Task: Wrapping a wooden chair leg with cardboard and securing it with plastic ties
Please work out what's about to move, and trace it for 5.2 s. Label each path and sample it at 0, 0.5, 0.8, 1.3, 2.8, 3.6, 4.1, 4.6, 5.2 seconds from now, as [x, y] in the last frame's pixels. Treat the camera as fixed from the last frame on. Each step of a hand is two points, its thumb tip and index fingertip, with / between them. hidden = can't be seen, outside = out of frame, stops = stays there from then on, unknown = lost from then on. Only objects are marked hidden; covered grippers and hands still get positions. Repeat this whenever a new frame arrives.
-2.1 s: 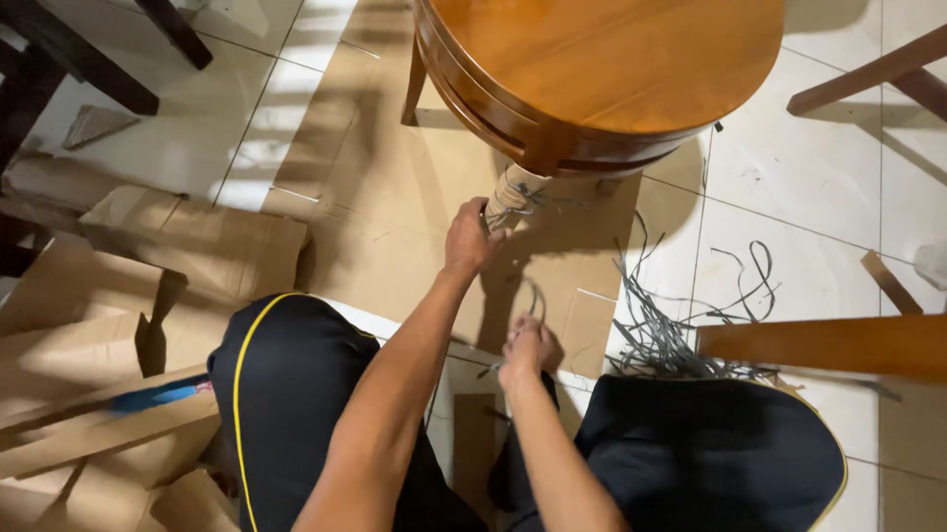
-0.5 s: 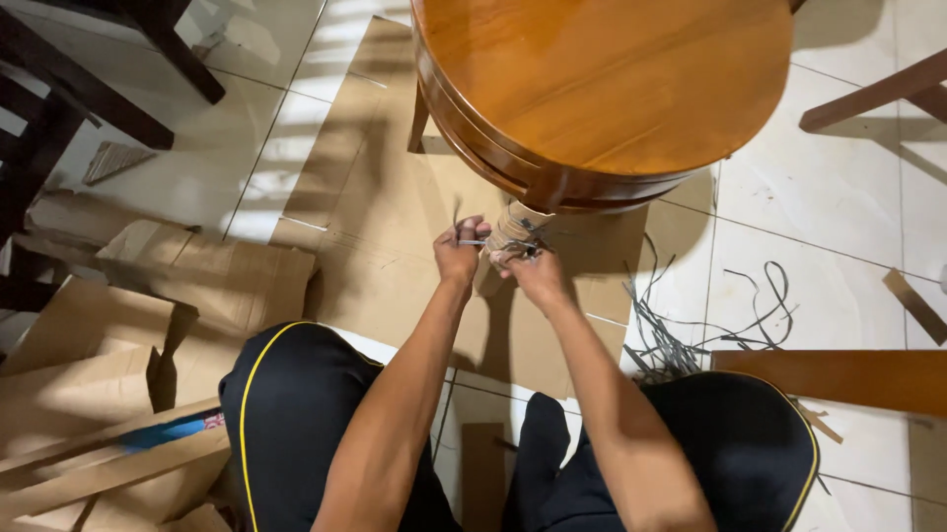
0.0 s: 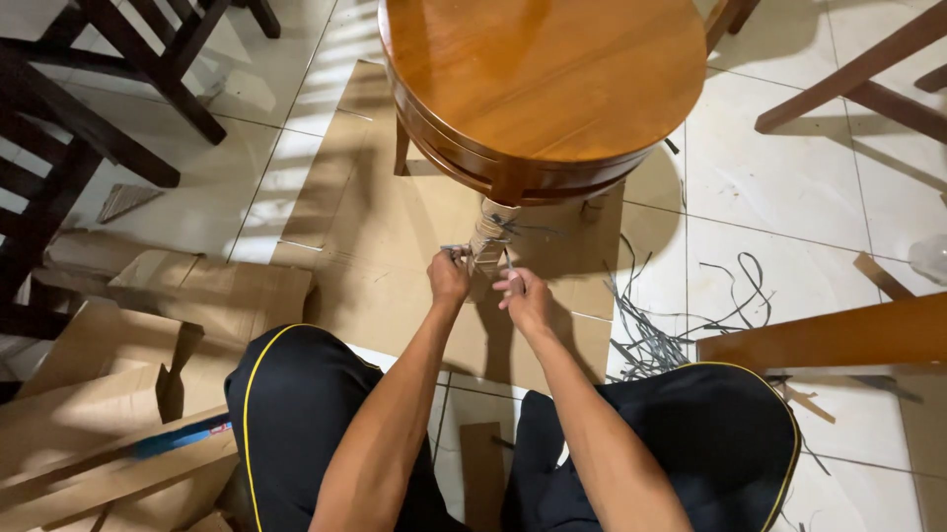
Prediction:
grey plastic tie strip: [488, 254] [500, 257] [483, 277] [485, 269] [495, 263] [490, 269] [489, 270] [499, 269] [496, 254]
left hand: [457, 253]/[468, 253] [472, 262]/[470, 269] [482, 271]/[481, 273] [492, 268]/[490, 269] [494, 266]/[492, 264] [486, 264]/[487, 278] [492, 269]/[493, 281] [499, 277]/[494, 279] [484, 272]/[480, 276]
right hand: [514, 278]/[502, 276] [509, 295]/[494, 297] [490, 301]/[481, 295] [474, 301]/[477, 287] [511, 266]/[507, 264] [498, 277]/[492, 274] [497, 267]/[495, 272] [519, 260]/[518, 261] [512, 255]/[510, 247]

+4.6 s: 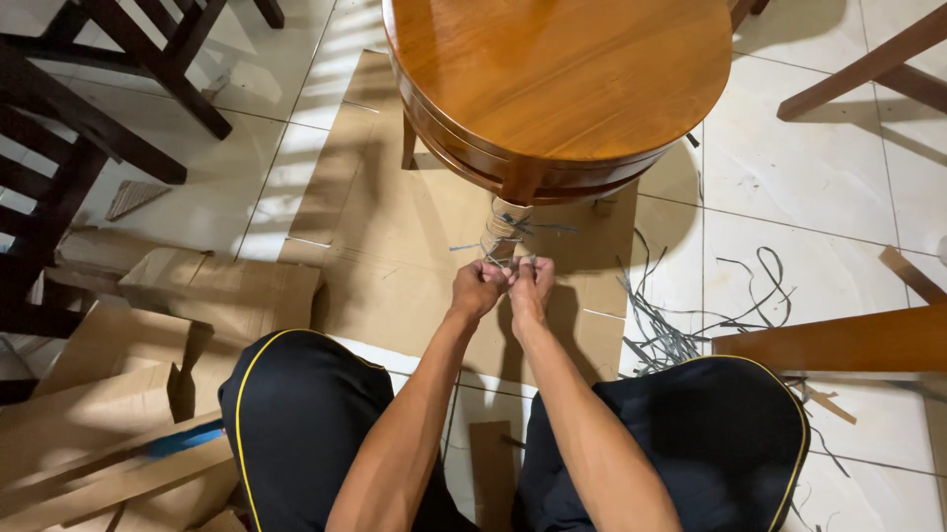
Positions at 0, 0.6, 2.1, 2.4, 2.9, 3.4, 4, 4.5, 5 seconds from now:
left hand: [507, 273]/[501, 274] [491, 268]/[487, 272] [504, 254]/[502, 251] stops
right hand: [527, 256]/[526, 256] [519, 250]/[517, 241] [507, 260]/[504, 261] [516, 259]/[513, 260] [514, 252]/[514, 250] [507, 250]/[510, 243] [506, 265]/[499, 252] [506, 264]/[502, 253] [508, 257]/[502, 257]

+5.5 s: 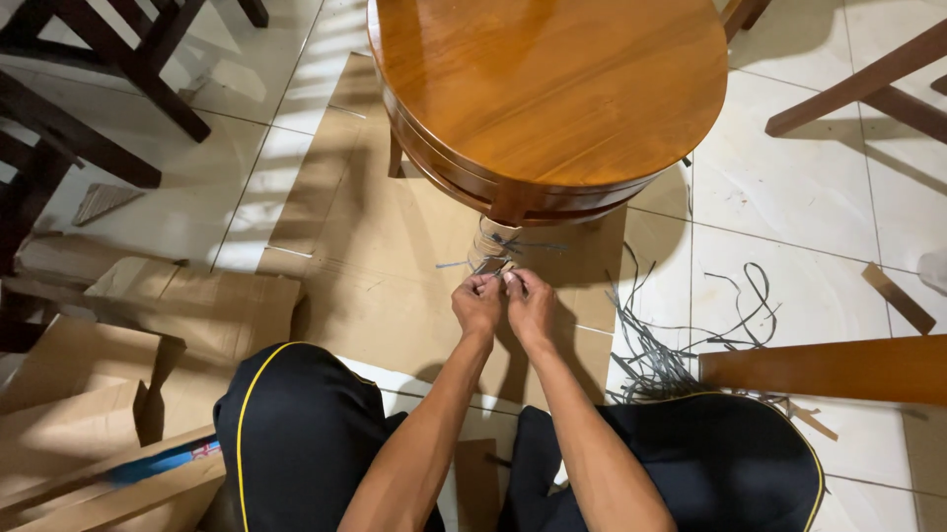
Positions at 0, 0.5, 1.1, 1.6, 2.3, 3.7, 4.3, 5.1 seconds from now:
grey plastic tie strip: hidden hidden hidden hidden hidden [499, 402] [523, 525] [584, 487]
left hand: [498, 283]/[495, 281] [491, 282]/[488, 281] [476, 287]/[470, 279] [528, 321]/[525, 311] [574, 292]/[565, 272] [549, 415]/[548, 459] outside outside
right hand: [510, 279]/[504, 279] [524, 274]/[519, 273] [508, 335]/[507, 332] [499, 355]/[491, 346] [731, 511]/[728, 492] outside/[536, 507] outside [586, 504]/[571, 496]

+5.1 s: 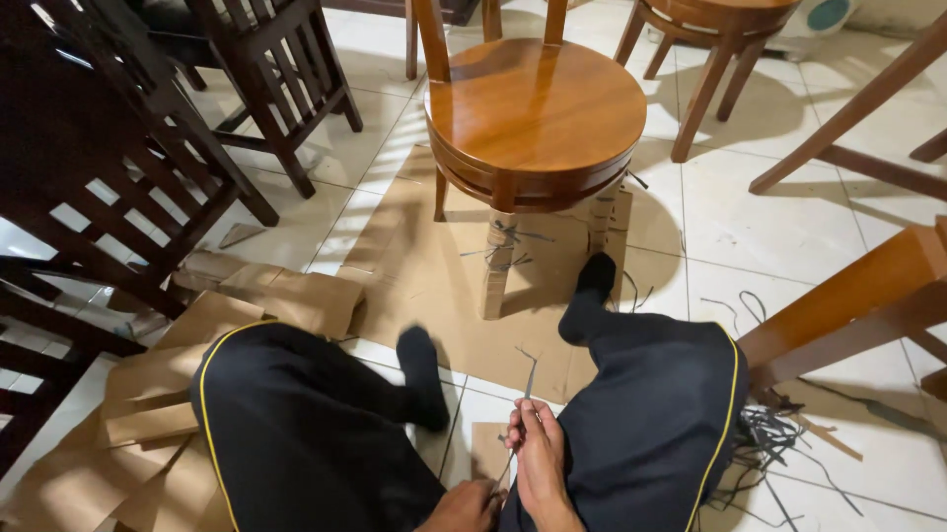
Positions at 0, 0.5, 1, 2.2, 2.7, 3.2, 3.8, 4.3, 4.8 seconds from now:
grey plastic tie strip: [527, 396] [513, 413] [505, 388] [571, 304] [530, 308] [484, 291] [476, 318] stops
left hand: [499, 496]/[493, 500] [464, 482]/[469, 465] [331, 422]/[323, 429] [357, 299]/[358, 312] [426, 281]/[435, 266] [464, 273]/[469, 276] [467, 312]/[470, 327] [478, 330]/[479, 334] [474, 321]/[470, 327]
right hand: [527, 407]/[518, 405] [515, 417]/[508, 410] [509, 403]/[505, 396] [572, 300]/[568, 303] [519, 308]/[524, 308] [510, 302]/[509, 310] [483, 322]/[481, 321] [480, 309]/[475, 315] [485, 312]/[480, 315]

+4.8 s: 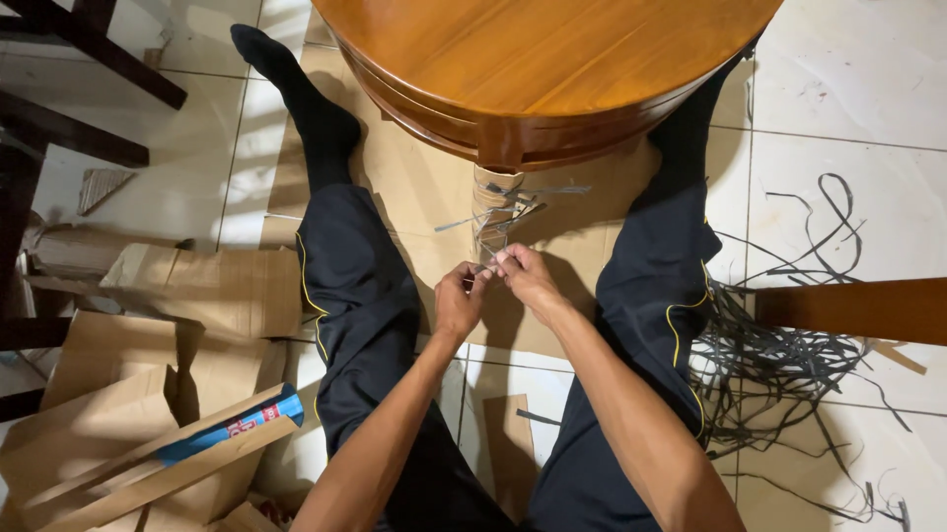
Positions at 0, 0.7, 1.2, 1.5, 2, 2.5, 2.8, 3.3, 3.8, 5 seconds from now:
grey plastic tie strip: [487, 266] [490, 260] [495, 249] [498, 250] [498, 258] [496, 245] [496, 244] [498, 243] [500, 240] [508, 248]
left hand: [489, 274]/[483, 283] [491, 265]/[492, 271] [490, 247]/[498, 243] [494, 254]/[496, 243] [499, 262]/[494, 263] [468, 256]/[464, 264] [476, 261]/[469, 261] [490, 255]/[489, 260] [485, 264]/[484, 269] [498, 241]/[503, 241]
right hand: [501, 254]/[495, 260] [507, 258]/[498, 251] [506, 249]/[502, 248] [502, 253]/[498, 250] [511, 262]/[508, 259] [528, 238]/[525, 247] [527, 235]/[527, 244] [517, 240]/[513, 241] [524, 235]/[525, 246] [510, 255]/[505, 264]

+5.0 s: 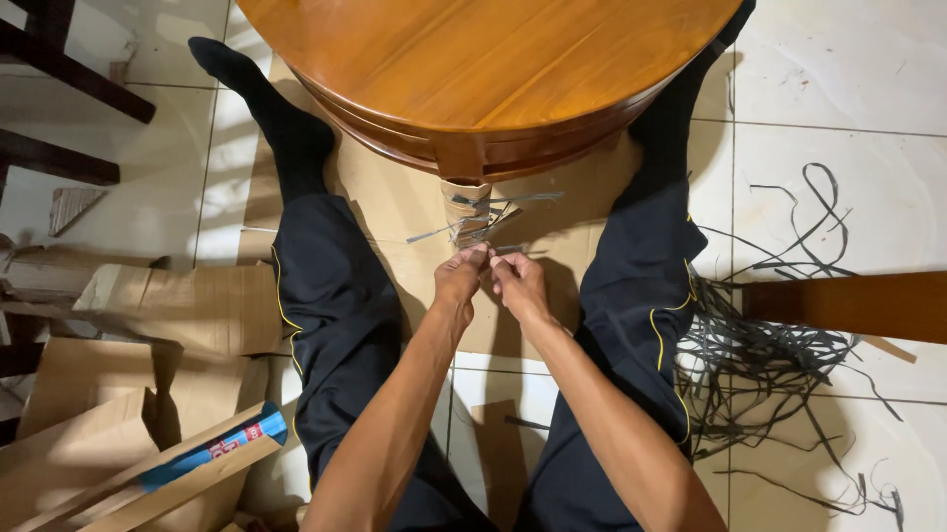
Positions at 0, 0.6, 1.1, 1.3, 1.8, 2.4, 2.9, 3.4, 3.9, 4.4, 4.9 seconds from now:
grey plastic tie strip: [494, 253] [494, 249] [489, 248] [490, 251] [486, 248] [483, 248] [482, 248] [484, 249] [489, 250] [488, 245] [469, 241]
left hand: [484, 246]/[488, 245] [490, 247]/[488, 249] [487, 251]/[486, 253] [486, 249]/[487, 255] [483, 248]/[483, 254] [483, 248]/[483, 251] [478, 258]/[477, 251] [483, 260]/[479, 256] [486, 255]/[490, 260] [474, 258]/[482, 263] [441, 344]/[442, 347]
right hand: [496, 260]/[491, 269] [496, 252]/[496, 245] [494, 246]/[496, 241] [493, 246]/[495, 241] [489, 249]/[489, 244] [488, 263]/[485, 246] [488, 251]/[485, 252] [490, 255]/[489, 255] [494, 249]/[492, 248] [505, 240]/[503, 240] [512, 306]/[510, 302]

